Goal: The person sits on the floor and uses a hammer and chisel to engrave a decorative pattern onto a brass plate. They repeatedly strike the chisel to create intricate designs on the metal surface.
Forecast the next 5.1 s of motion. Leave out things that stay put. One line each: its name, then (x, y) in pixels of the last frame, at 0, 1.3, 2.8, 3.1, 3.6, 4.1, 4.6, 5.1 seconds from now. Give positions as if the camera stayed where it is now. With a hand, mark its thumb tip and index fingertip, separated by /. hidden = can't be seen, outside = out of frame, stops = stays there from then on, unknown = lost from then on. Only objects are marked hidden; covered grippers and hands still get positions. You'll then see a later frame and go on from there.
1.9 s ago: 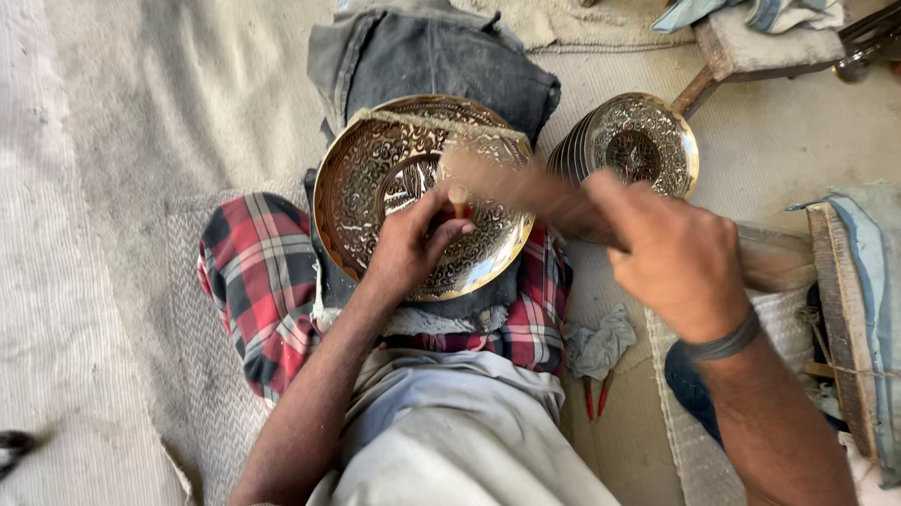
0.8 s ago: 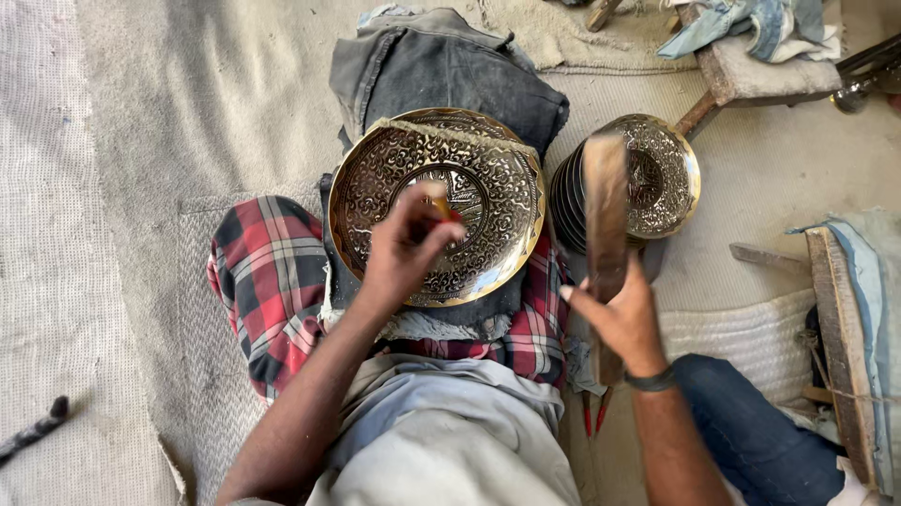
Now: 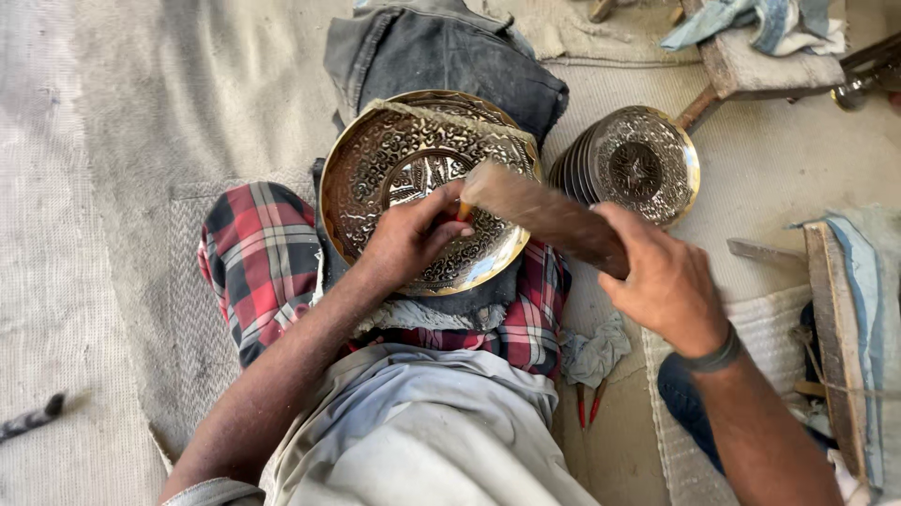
wooden mallet stick: (563, 225) (579, 218) (605, 234) (561, 237) (622, 255) (595, 259) (540, 270) (555, 215)
orange-handled chisel: (463, 211) (460, 221) (460, 226) (460, 229) (458, 230) (455, 237) (449, 243) (431, 131)
left hand: (466, 234)/(465, 184) (460, 244)/(467, 198) (450, 254)/(476, 209) (450, 256)/(473, 217) (444, 256)/(473, 219) (446, 258)/(474, 222) (441, 260)/(477, 225) (432, 159)/(431, 113)
right hand: (601, 265)/(607, 199) (580, 277)/(598, 224) (553, 298)/(575, 267) (554, 299)/(570, 277) (548, 304)/(577, 258) (545, 303)/(565, 279) (538, 313)/(561, 280) (509, 270)/(549, 227)

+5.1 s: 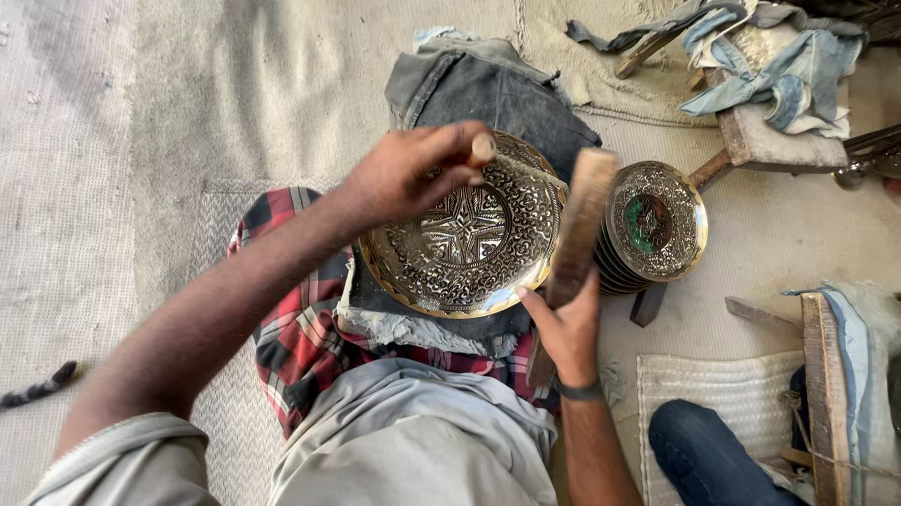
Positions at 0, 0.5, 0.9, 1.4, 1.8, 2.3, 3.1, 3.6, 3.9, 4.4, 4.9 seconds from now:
wooden mallet stick: (577, 246) (593, 156) (586, 244) (597, 238) (603, 247) (573, 262) (561, 275) (641, 284) (621, 276) (638, 299) (586, 290)
orange-handled chisel: (479, 153) (476, 233) (485, 234) (493, 237) (493, 243) (493, 246) (489, 249) (493, 250) (491, 252) stops
left hand: (474, 178)/(481, 136) (477, 260)/(480, 216) (484, 259)/(492, 214) (492, 260)/(497, 222) (490, 264)/(497, 223) (490, 267)/(502, 229) (487, 269)/(495, 242) (481, 274)/(506, 236) (477, 277)/(505, 243) (478, 275)/(508, 244) (480, 275)/(514, 245)
right hand: (528, 292)/(569, 257) (548, 218)/(598, 169) (592, 294)/(619, 244) (611, 292)/(635, 231) (610, 304)/(637, 246) (604, 316)/(621, 261) (589, 328)/(606, 275) (581, 323)/(604, 304) (577, 332)/(597, 310) (574, 333)/(604, 303) (562, 338)/(588, 302)

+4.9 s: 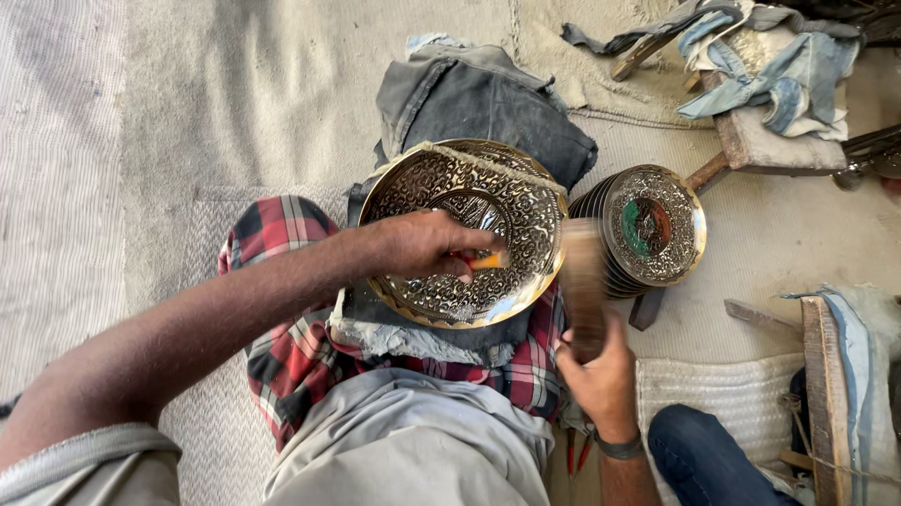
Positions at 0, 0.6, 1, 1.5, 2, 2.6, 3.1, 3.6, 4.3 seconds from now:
wooden mallet stick: (584, 292) (612, 304) (590, 296) (619, 198) (617, 243) (586, 276) (605, 256) (669, 269) (562, 280)
orange-handled chisel: (484, 261) (484, 262) (485, 261) (432, 229) (490, 244) (491, 248) (494, 246) (493, 249) (490, 254)
left hand: (477, 279)/(511, 248) (472, 280)/(506, 254) (468, 279)/(507, 257) (438, 245)/(438, 211) (490, 270)/(496, 222) (493, 272)/(492, 244) (488, 274)/(503, 236) (484, 277)/(498, 236) (481, 276)/(501, 238)
right hand: (560, 341)/(586, 304) (557, 340)/(586, 319) (557, 340)/(572, 326) (563, 249)/(601, 211) (566, 286)/(594, 258) (611, 312)/(628, 255) (600, 321)/(616, 279) (593, 320)/(617, 289) (584, 326)/(609, 282)

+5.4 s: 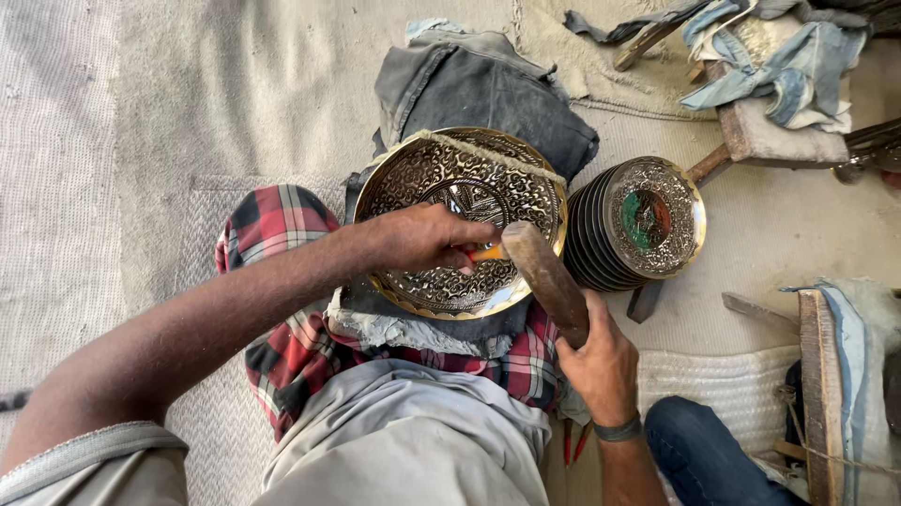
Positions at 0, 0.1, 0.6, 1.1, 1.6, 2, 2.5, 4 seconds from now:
wooden mallet stick: (549, 284) (591, 287) (551, 293) (589, 290) (640, 306) (540, 293) (612, 175) (675, 262)
orange-handled chisel: (484, 254) (487, 253) (483, 255) (485, 251) (482, 246) (477, 256) (438, 243) (496, 246)
left hand: (479, 276)/(507, 242) (479, 273)/(509, 238) (472, 271)/(508, 240) (470, 273)/(501, 249) (466, 271)/(500, 246) (463, 270)/(501, 251) (442, 255)/(442, 217) (488, 270)/(504, 230)
right hand: (564, 332)/(586, 302) (560, 331)/(583, 307) (562, 336)/(590, 301) (554, 338)/(583, 305) (563, 337)/(585, 322) (550, 332)/(576, 307) (559, 231)/(593, 197) (600, 313)/(625, 283)

